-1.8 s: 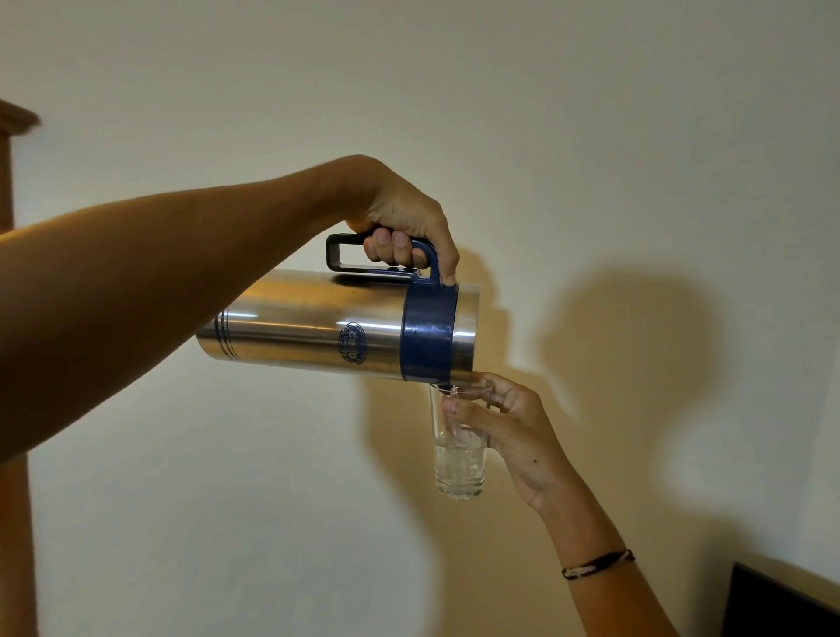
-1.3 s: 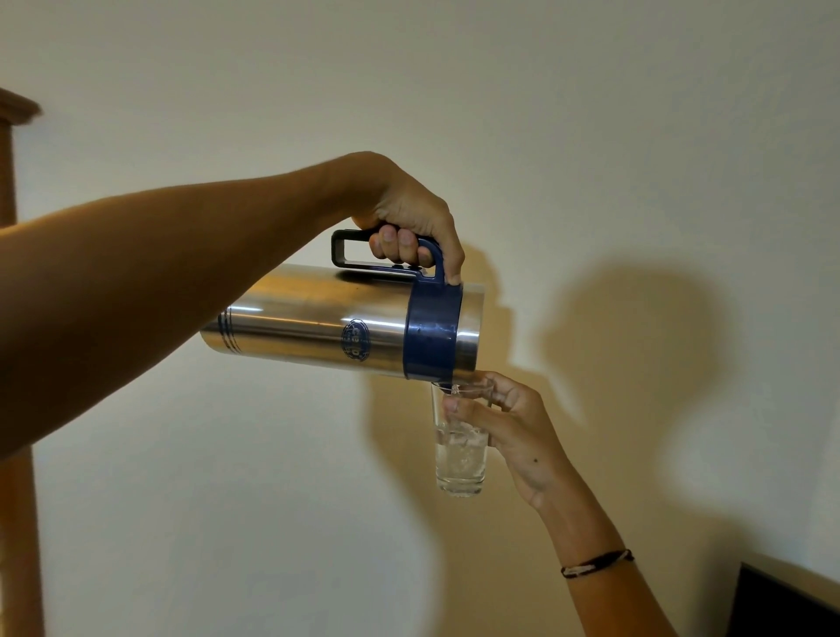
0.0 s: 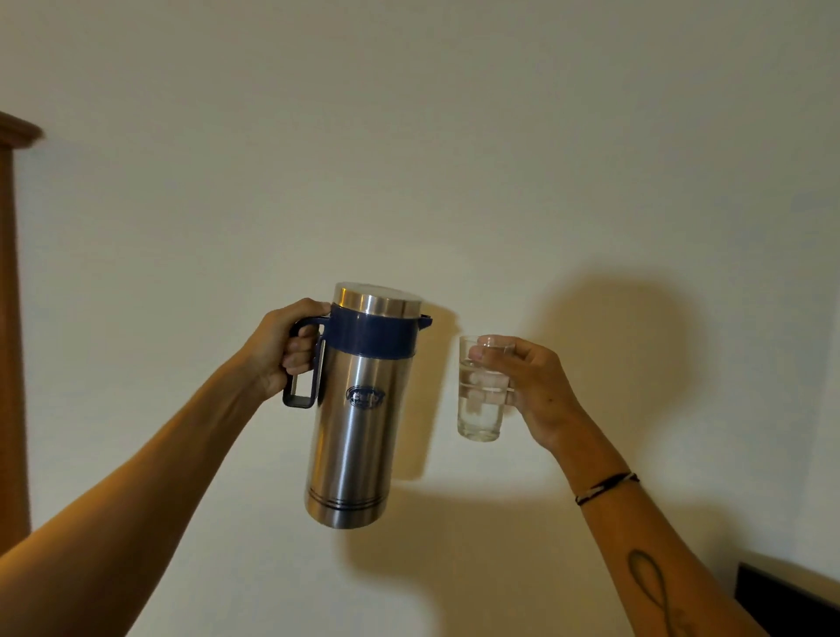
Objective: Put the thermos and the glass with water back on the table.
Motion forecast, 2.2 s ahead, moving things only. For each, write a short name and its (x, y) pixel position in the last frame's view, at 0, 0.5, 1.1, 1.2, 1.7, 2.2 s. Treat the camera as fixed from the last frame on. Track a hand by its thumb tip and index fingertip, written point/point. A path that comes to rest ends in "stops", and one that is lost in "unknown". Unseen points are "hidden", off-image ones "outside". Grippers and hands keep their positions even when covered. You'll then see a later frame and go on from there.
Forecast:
steel thermos with blue handle: (361, 405) (353, 404) (333, 573) (329, 614) outside outside
clear drinking glass: (483, 389) (508, 372) (459, 558) (454, 606) outside outside
left hand: (325, 307)/(297, 333) (309, 313)/(284, 342) (289, 516)/(271, 549) (282, 576)/(269, 609) outside outside
right hand: (474, 359)/(474, 346) (496, 346)/(496, 335) (445, 544)/(459, 513) (441, 605)/(453, 568) outside outside

